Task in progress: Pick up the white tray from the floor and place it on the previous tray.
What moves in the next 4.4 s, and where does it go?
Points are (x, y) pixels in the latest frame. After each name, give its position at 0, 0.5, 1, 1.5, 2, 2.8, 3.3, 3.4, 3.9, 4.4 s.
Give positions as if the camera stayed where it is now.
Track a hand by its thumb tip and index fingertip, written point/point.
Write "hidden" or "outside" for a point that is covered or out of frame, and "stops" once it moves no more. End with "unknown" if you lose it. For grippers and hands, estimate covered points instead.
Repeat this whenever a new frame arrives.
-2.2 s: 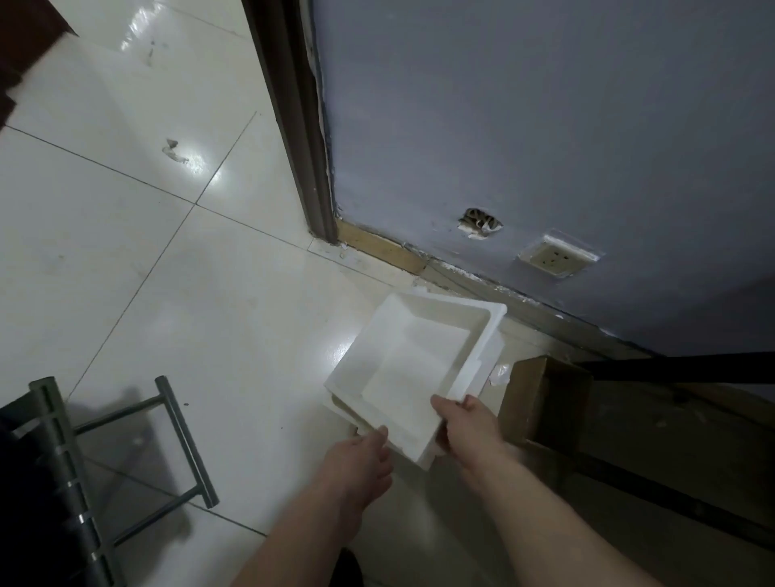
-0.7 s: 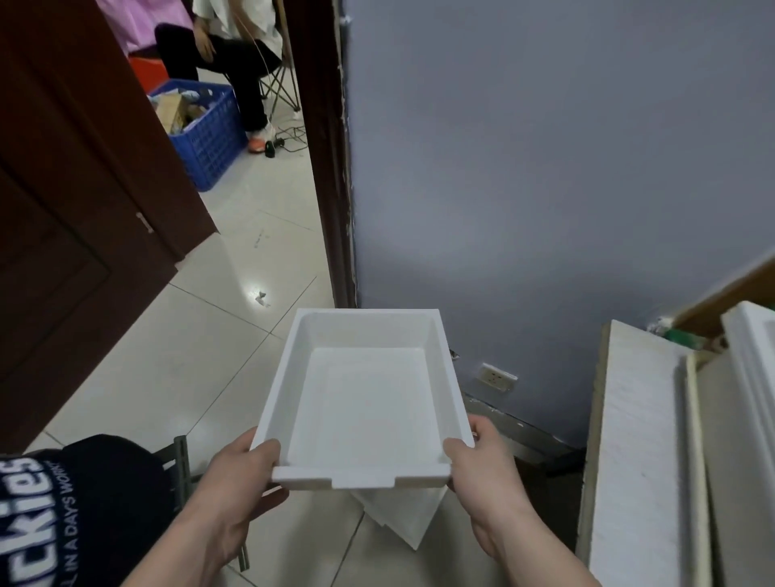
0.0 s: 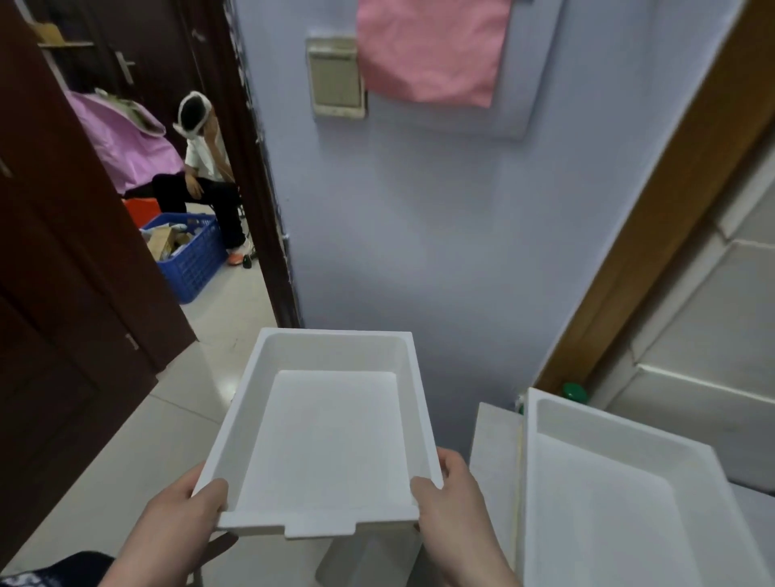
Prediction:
white plastic tray: (327, 433) (399, 425) (525, 441) (664, 487) (682, 509) (666, 529) (651, 534) (648, 534) (642, 541) (635, 542)
left hand: (219, 497)/(231, 504) (282, 495)/(291, 516) (414, 511)/(452, 515) (558, 536)/(604, 547) (593, 547)/(600, 547) (572, 560)/(601, 540) (561, 523)/(533, 507) (551, 527)/(549, 536) (537, 507)/(536, 563) (536, 428)/(539, 467)
right hand: (421, 484)/(415, 455) (515, 493)/(507, 457) (679, 546)/(659, 501) outside outside outside outside outside outside (750, 517)/(720, 542)

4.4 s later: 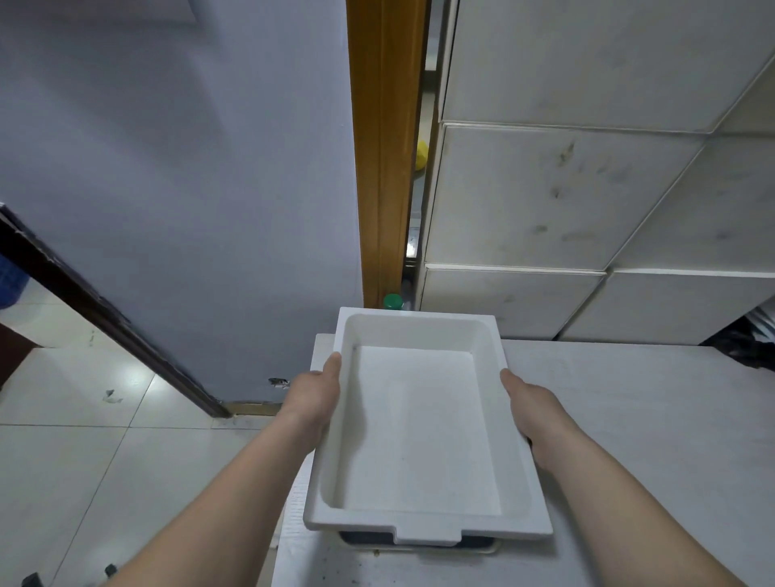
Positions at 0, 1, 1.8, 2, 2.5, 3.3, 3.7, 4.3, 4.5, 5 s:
left hand: (334, 353)/(342, 387) (321, 461)/(320, 505) (309, 466)/(314, 513) (313, 472)/(317, 510) (139, 502)/(138, 521) (145, 518)/(146, 532) (189, 519)/(188, 531) (212, 529)/(217, 530) (224, 527)/(220, 523) (230, 532)/(225, 531)
right hand: (503, 373)/(487, 398) (524, 469)/(510, 492) (534, 480)/(519, 529) (528, 465)/(535, 512) (175, 457)/(207, 436) (227, 497)/(238, 505) (261, 505)/(269, 513) (290, 518)/(303, 524) (298, 530)/(307, 533) (286, 537)/(282, 537)

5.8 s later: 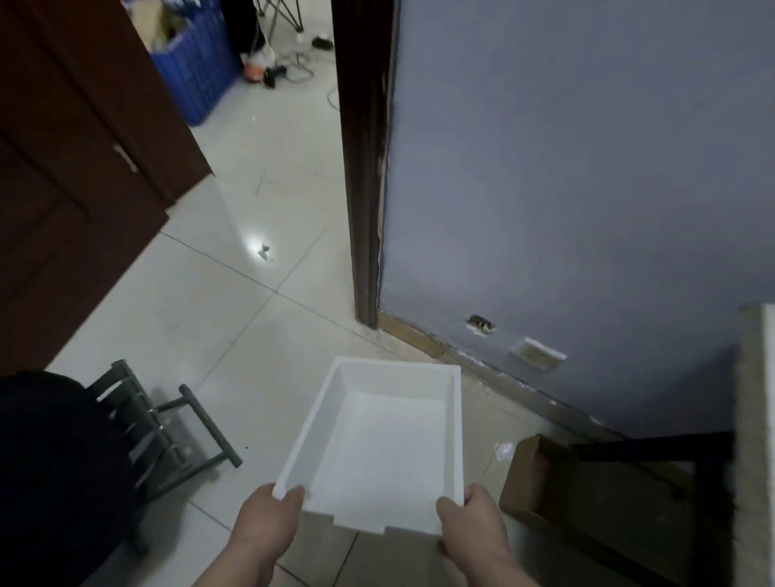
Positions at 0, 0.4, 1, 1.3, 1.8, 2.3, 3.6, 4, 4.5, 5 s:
white plastic tray: (385, 444) (420, 452) hidden hidden hidden outside outside outside outside outside
left hand: (300, 490)/(300, 504) (248, 560)/(258, 586) unknown
right hand: (440, 506)/(447, 512) outside unknown

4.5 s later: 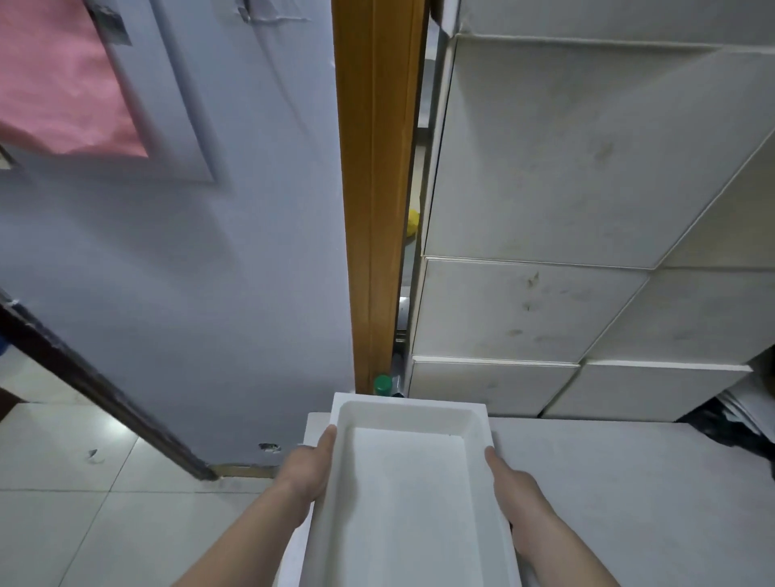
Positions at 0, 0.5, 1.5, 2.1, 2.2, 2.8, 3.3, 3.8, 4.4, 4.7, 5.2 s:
left hand: (332, 424)/(332, 462) (335, 396)/(331, 432) (313, 549)/outside outside outside outside outside (323, 512)/(330, 554) (334, 446)/(331, 485) (342, 425)/(339, 461) (347, 396)/(345, 434)
right hand: (483, 446)/(476, 485) (482, 421)/(484, 449) (509, 562)/outside outside outside outside outside (505, 546)/outside (488, 487)/(479, 509) (486, 455)/(474, 486) (482, 424)/(482, 450)

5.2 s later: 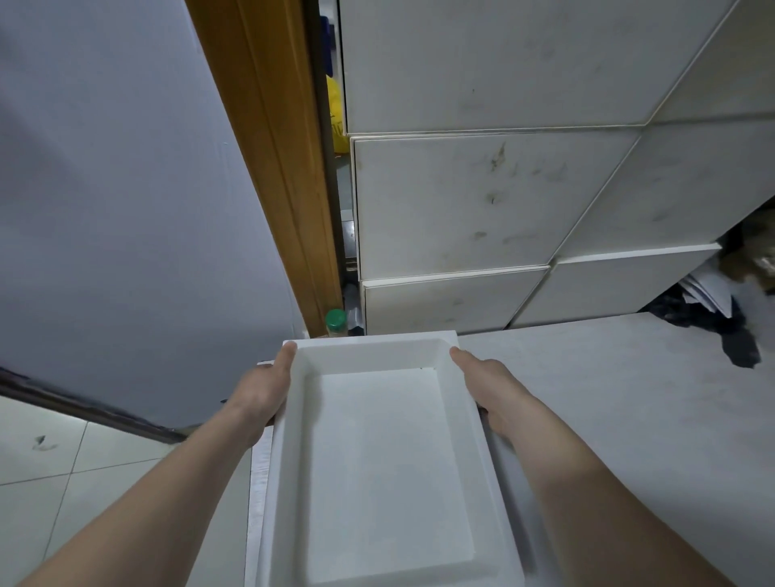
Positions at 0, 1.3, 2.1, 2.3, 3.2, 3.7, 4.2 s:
left hand: (291, 339)/(298, 380) (262, 422)/(280, 459) outside/(259, 571) outside (269, 583)/outside (270, 573)/outside (267, 577)/outside
right hand: (449, 345)/(451, 371) (464, 385)/(451, 406) (550, 577)/(531, 536) (531, 561)/(523, 552) (509, 559)/(541, 581) (510, 557)/(544, 576) (512, 552)/(541, 564)

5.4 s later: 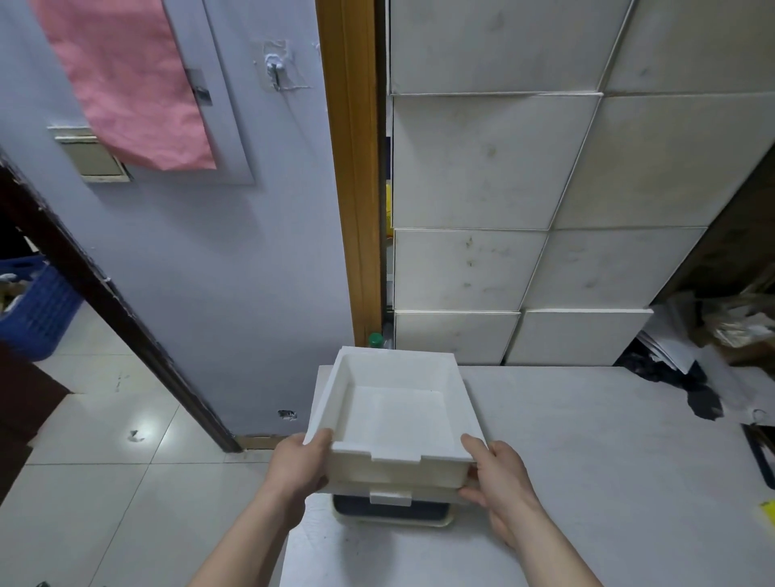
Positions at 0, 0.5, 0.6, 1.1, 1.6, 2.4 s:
white plastic tray: (395, 410) (393, 444) (393, 444) (391, 429) (390, 414) (390, 407)
left hand: (330, 434)/(329, 451) (319, 465)/(321, 484) (318, 465)/(320, 483) (324, 457)/(326, 478) (329, 441)/(318, 468) (323, 440)/(305, 471)
right hand: (461, 442)/(468, 461) (465, 481)/(477, 501) (466, 483)/(477, 503) (457, 464)/(474, 500) (462, 450)/(469, 482) (462, 455)/(468, 491)

